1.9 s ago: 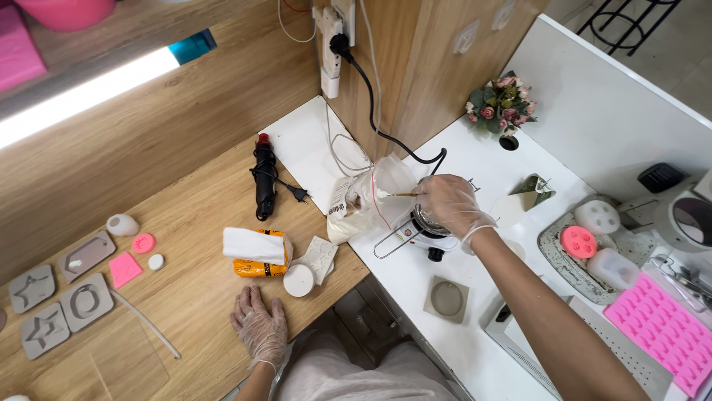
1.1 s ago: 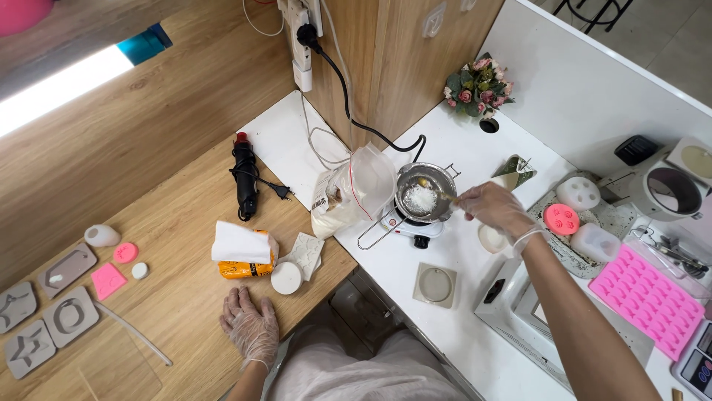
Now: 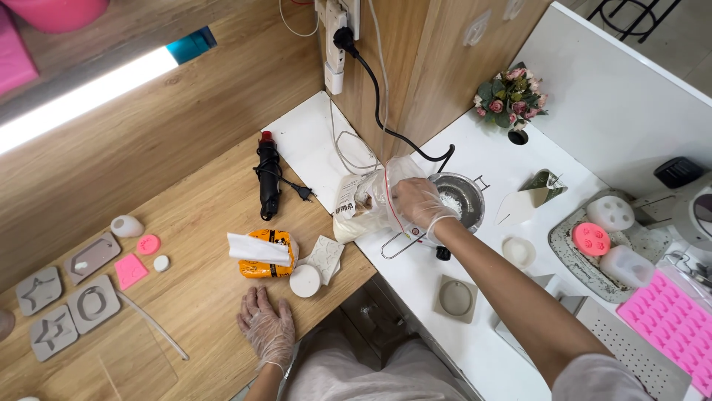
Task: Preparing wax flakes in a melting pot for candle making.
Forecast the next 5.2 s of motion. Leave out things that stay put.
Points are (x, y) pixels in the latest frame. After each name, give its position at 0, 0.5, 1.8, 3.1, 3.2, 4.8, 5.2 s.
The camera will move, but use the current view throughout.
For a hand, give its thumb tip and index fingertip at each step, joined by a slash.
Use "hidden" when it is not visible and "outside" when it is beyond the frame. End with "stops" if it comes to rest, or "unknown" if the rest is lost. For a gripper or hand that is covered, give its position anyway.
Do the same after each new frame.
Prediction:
small gold spoon: hidden (406, 191) hidden (424, 188) stops
white tissue: hidden hidden hidden (286, 222) (268, 211) (279, 148) (290, 135)
orange tissue pack: (266, 254) (266, 254) (266, 254) (285, 247) (280, 243) (258, 262) (258, 262)
left hand: (284, 301)/(262, 290) (268, 301)/(259, 294) (302, 277)/(308, 278) (276, 218)/(273, 210) (251, 203)/(252, 199) (289, 124)/(283, 117) (263, 122)/(268, 101)
right hand: (405, 203)/(396, 206) (426, 196)/(420, 193) outside (304, 276)/(294, 259) (303, 275)/(302, 270) unknown

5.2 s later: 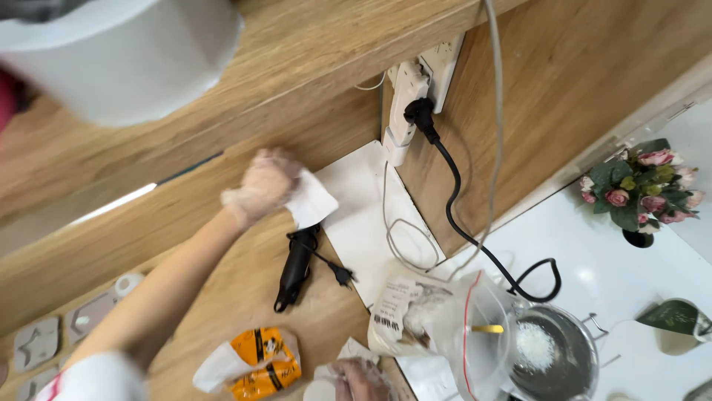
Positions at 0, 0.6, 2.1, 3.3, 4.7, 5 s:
white tissue: (310, 200) outside outside outside (35, 305) outside
left hand: (279, 183)/(288, 159) outside outside outside/(2, 321) (35, 306)/(40, 303) outside
right hand: (341, 383)/(333, 371) outside outside outside outside outside

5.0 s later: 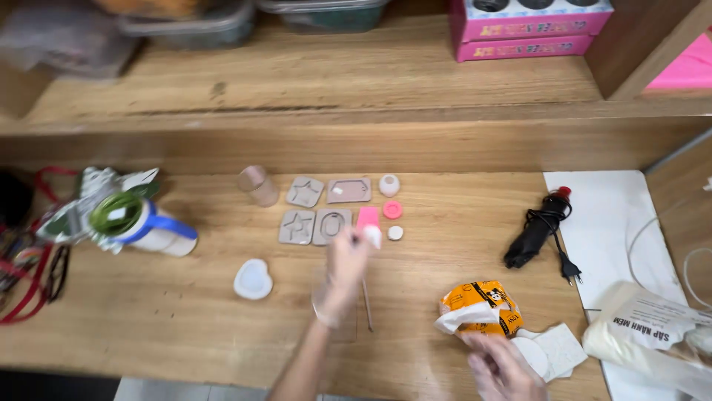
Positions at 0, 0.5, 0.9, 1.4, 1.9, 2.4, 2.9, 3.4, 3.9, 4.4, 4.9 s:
small gold spoon: hidden hidden hidden hidden outside hidden hidden hidden (692, 351) outside outside
white tissue: (372, 236) (435, 357) (441, 368) (389, 279) (424, 264) stops
plastic bag of wax flakes: (651, 336) (651, 336) (651, 336) (651, 336) (651, 336) (666, 320) (649, 310) (694, 326) outside (699, 339) (703, 341)
left hand: (366, 241)/(367, 242) (433, 367)/(423, 359) (440, 382)/(460, 372) (404, 288)/(402, 277) (505, 304)/(500, 270) (664, 351)/(676, 353) (634, 326)/(625, 320) (671, 360)/(668, 350) (703, 372)/(688, 362) (691, 369)/(684, 361) (711, 378)/(702, 369)
right hand: (470, 362)/(470, 339) (438, 370)/(431, 347) (449, 384)/(442, 356) outside/(523, 396) outside outside (638, 295)/(633, 305) (645, 334)/(640, 338) outside/(708, 363) outside outside

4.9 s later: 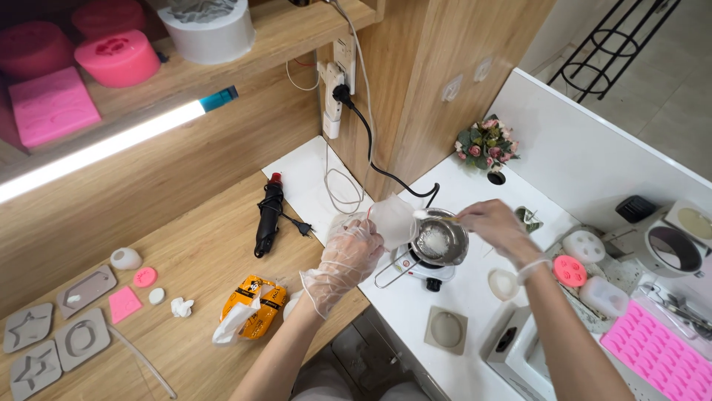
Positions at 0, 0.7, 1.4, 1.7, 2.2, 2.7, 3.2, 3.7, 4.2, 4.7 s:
small gold spoon: (438, 215) (416, 216) (383, 228) (412, 217) (459, 226) (423, 211) (413, 218) (404, 223) (442, 221) (455, 239)
left hand: (381, 248)/(377, 246) (375, 251)/(373, 252) (385, 244)/(381, 243) (395, 241)/(390, 239) (394, 238)/(388, 238) (390, 245)/(387, 245) (384, 252)/(383, 253) (387, 249)/(384, 249) (395, 248)/(390, 247) (396, 249)/(398, 242)
right hand: (461, 225)/(457, 220) (439, 220)/(432, 217) (397, 226)/(397, 226) (435, 217)/(435, 215) (478, 233)/(477, 231) (442, 215)/(436, 216) (381, 234)/(378, 235) (426, 225)/(418, 219) (470, 229)/(464, 222) (472, 248)/(470, 246)

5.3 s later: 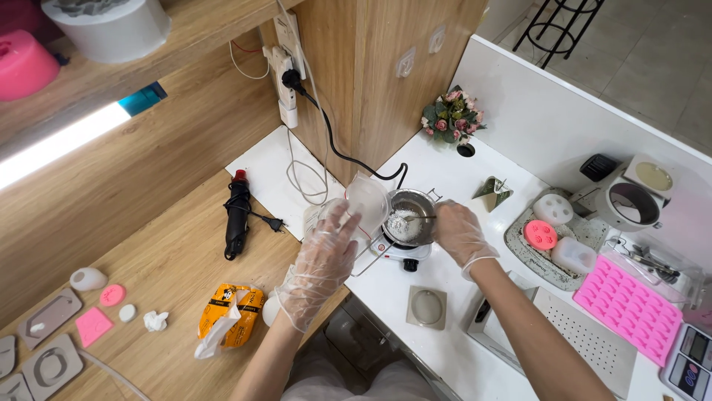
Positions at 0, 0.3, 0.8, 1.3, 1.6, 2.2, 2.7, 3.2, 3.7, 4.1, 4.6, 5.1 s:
small gold spoon: (421, 217) (420, 228) (425, 218) (430, 216) (425, 218) (423, 236) (423, 221) (434, 211) (422, 235) (427, 221) (432, 232) (421, 222)
plastic bag of wax flakes: (352, 209) (341, 226) stops
left hand: (351, 242)/(361, 214) (307, 304)/(304, 293) (264, 353)/(256, 359) (267, 353)/(258, 358) stops
right hand: (437, 231)/(435, 223) (433, 233)/(431, 231) (443, 227)/(439, 222) (448, 226)/(443, 220) (439, 228)/(434, 222) (442, 242)/(433, 236) (437, 230)/(433, 224) (458, 217)/(457, 220) (444, 236)/(435, 235) (445, 224)/(437, 221) (453, 236)/(444, 237) (444, 225)/(434, 223)

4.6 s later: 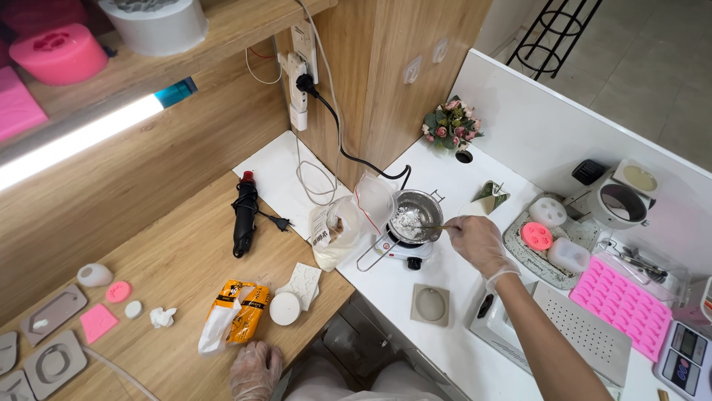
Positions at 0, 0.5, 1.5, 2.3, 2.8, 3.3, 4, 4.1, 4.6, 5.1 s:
small gold spoon: (434, 227) (422, 219) (412, 193) (394, 200) (384, 204) (433, 188) (444, 203) (421, 192) (402, 198) (384, 204)
right hand: (454, 230)/(445, 232) (445, 220)/(435, 219) (429, 197)/(422, 194) (373, 210)/(375, 214) (399, 199)/(402, 202) (459, 184)/(454, 190) (459, 213)/(456, 206) (438, 200)/(432, 195) (369, 199)/(370, 203) (401, 200)/(400, 204)

